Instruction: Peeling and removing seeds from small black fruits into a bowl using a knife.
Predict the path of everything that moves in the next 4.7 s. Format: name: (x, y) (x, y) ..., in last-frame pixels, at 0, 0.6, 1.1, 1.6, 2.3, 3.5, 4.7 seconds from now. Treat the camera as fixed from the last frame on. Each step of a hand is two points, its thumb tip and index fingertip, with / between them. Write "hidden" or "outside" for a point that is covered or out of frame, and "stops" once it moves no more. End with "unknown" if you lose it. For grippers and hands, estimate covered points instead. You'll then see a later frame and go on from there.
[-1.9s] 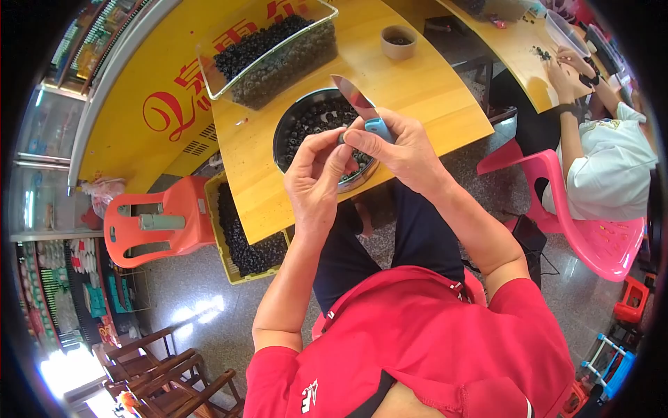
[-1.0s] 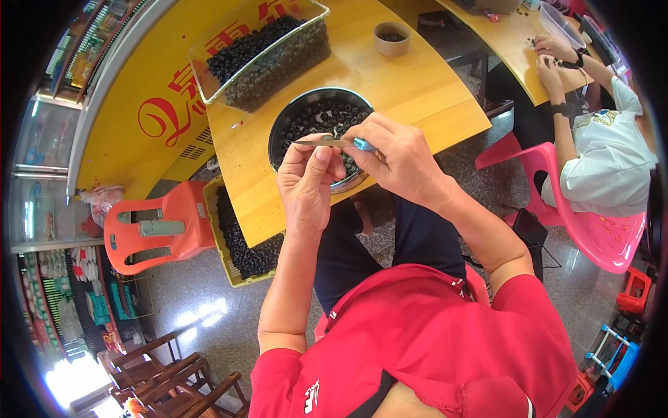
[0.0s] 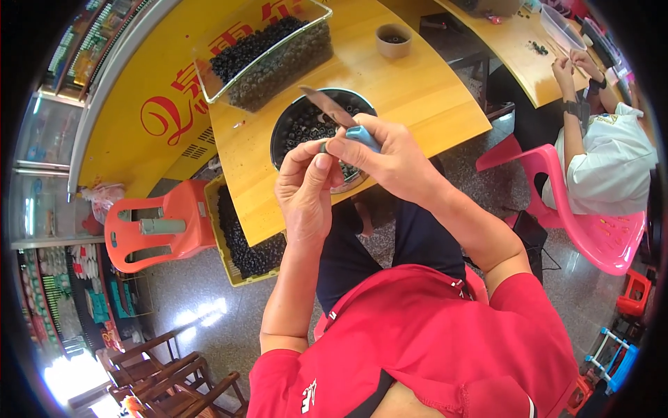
knife with blue handle: (348, 123) (395, 99) (390, 103) (401, 109) (363, 119) (365, 114) (344, 143)
small black fruit: (324, 148) (204, 191) hidden hidden hidden hidden hidden
small black fruit: hidden hidden hidden hidden (328, 127) (343, 143) (326, 143)
left hand: (320, 158)/(320, 144) (210, 197)/(206, 192) (223, 240)/(216, 237) (316, 156)/(311, 151) (318, 124)/(323, 124) (343, 155)/(342, 137) (328, 150)/(324, 140)
right hand: (336, 148)/(340, 150) (382, 115)/(377, 118) (375, 118)/(372, 118) (388, 124)/(383, 122) (351, 139)/(350, 131) (352, 130)/(352, 136) (359, 147)/(357, 135)

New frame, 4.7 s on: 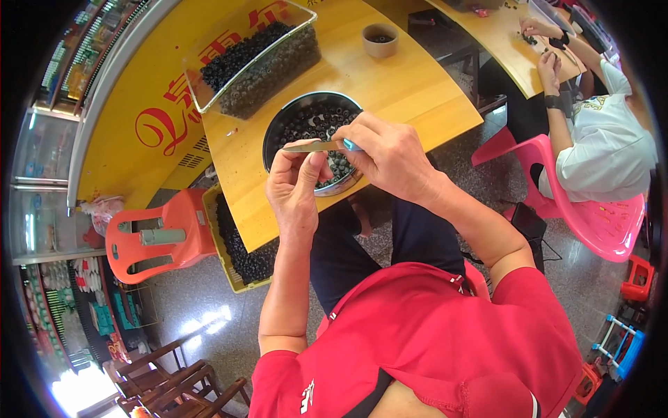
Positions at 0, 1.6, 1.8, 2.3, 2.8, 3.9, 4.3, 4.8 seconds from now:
knife with blue handle: (334, 145) (350, 123) (358, 118) (374, 117) (351, 116) (342, 137) (341, 139) (354, 115)
small black fruit: hidden hidden hidden hidden (325, 137) (322, 140) (327, 141) (286, 139)
left hand: (318, 154)/(314, 144) (222, 248)/(209, 251) (226, 194)/(223, 184) (319, 156)/(320, 147) (329, 148)/(328, 134) (323, 147)/(321, 136) (327, 145)/(324, 137) (280, 144)/(288, 139)
right hand: (350, 148)/(347, 137) (355, 133)/(354, 129) (361, 129)/(361, 124) (368, 129)/(374, 129) (338, 136)/(335, 137) (358, 143)/(355, 133) (360, 142)/(352, 130) (366, 124)/(365, 118)

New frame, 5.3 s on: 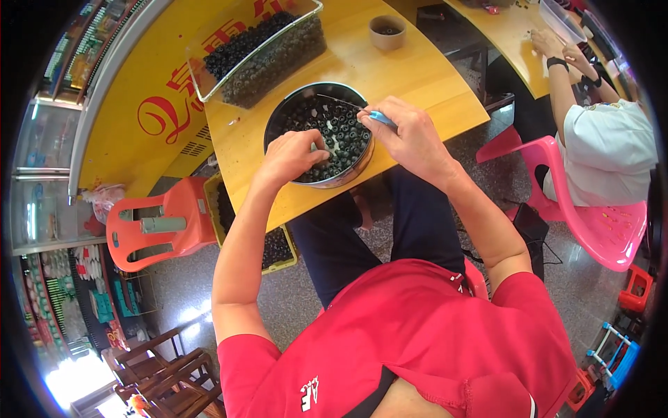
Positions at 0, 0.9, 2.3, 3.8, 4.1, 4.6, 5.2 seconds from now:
knife with blue handle: (363, 109) (354, 105) (355, 100) (334, 138) (333, 135) (338, 124) (339, 120)
small black fruit: hidden hidden (331, 135) (323, 141) (323, 148) (318, 147) (315, 148)
left hand: (325, 155)/(318, 150) (320, 154)/(307, 150) (337, 142)/(330, 136) (322, 147)/(320, 137) (321, 155)/(316, 143) (322, 156)/(311, 145) (311, 156)/(310, 143)
right hand: (371, 121)/(371, 114) (354, 121)/(353, 116) (334, 120)/(336, 127) (352, 143)/(347, 130) (356, 140)/(347, 125) (327, 145)/(331, 149) (327, 141)/(329, 149)

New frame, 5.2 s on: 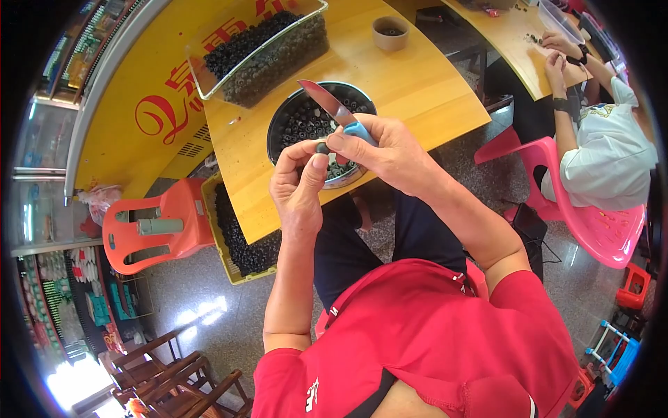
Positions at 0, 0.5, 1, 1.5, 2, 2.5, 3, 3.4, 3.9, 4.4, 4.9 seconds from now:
knife with blue handle: (347, 120) (342, 123) (323, 155) (334, 129) (345, 132) (336, 139) (339, 141) (336, 155) (370, 124) (373, 121) (384, 114)
small black fruit: (323, 148) (263, 171) (310, 156) (315, 157) (329, 157) (320, 166) (327, 158) (261, 180) (204, 202) hidden hidden
left hand: (318, 156)/(316, 143) (268, 179)/(261, 168) (312, 167)/(302, 152) (317, 164)/(306, 153) (332, 167)/(325, 156) (323, 177)/(314, 165) (327, 170)/(319, 155) (328, 166)/(316, 152) (203, 208)/(209, 199) (223, 251)/(236, 253) (297, 146)/(300, 136)
right hand: (336, 141)/(336, 150) (338, 144)/(339, 142) (343, 158)/(333, 144) (352, 140)/(350, 129) (331, 152)/(334, 158) (326, 156)/(326, 165) (344, 155)/(346, 150) (358, 155)/(351, 143) (374, 131)/(372, 125) (369, 131)/(366, 127) (375, 131)/(378, 123)

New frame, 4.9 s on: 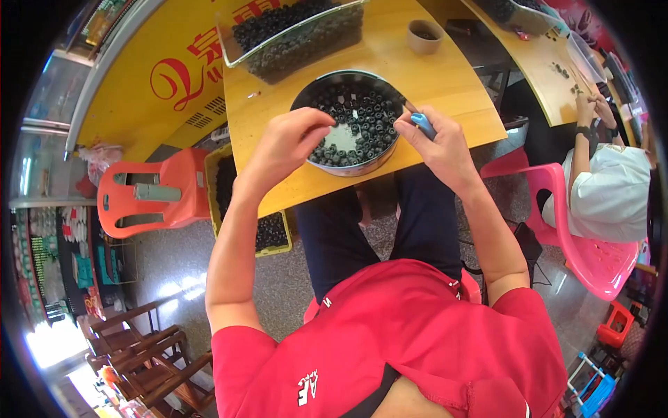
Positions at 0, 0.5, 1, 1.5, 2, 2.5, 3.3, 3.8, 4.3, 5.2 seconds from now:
knife with blue handle: (413, 112) (404, 109) (398, 100) (402, 98) (401, 99) (393, 105) (395, 105) (410, 103) (413, 104) (421, 109)
small black fruit: hidden hidden (368, 118) (368, 123) (369, 132) (364, 128) (363, 126) (263, 129) hidden hidden
left hand: (321, 127)/(325, 118) (347, 125)/(342, 118) (366, 130)/(362, 121) (367, 136)/(366, 123) (367, 141)/(362, 129) (365, 138)/(364, 127) (355, 135)/(363, 126) (265, 141)/(261, 132) (221, 220)/(216, 219) (334, 131)/(336, 122)
right hand: (403, 126)/(406, 119) (398, 124)/(400, 120) (382, 115)/(372, 111) (380, 118)/(375, 114) (380, 120)/(374, 114) (378, 125)/(374, 127) (379, 124)/(373, 123) (394, 117)/(391, 121) (405, 117)/(402, 122) (407, 119)/(403, 125)

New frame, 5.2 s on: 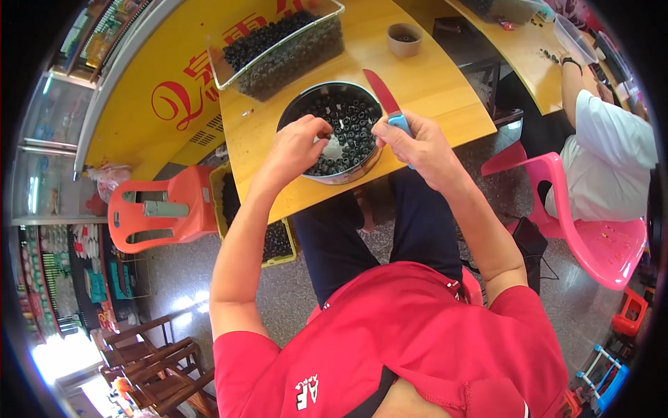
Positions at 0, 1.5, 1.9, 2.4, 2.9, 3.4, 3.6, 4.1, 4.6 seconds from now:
knife with blue handle: (394, 113) (376, 113) (371, 112) (349, 143) (354, 142) (357, 124) (358, 124) (367, 119) (345, 141)
left hand: (321, 142)/(321, 133) (340, 151)/(340, 139) (348, 151)/(345, 141) (340, 147)/(340, 139) (342, 149)/(338, 138) (337, 157)/(333, 146) (341, 157)/(336, 144) (345, 152)/(341, 140) (336, 146)/(333, 136)
right hand: (380, 124)/(378, 131) (357, 129)/(354, 132) (353, 133)/(350, 134) (365, 147)/(365, 136) (370, 144)/(366, 130) (355, 139)/(358, 140) (346, 141)/(350, 149) (353, 133)/(352, 146) (360, 146)/(360, 136)

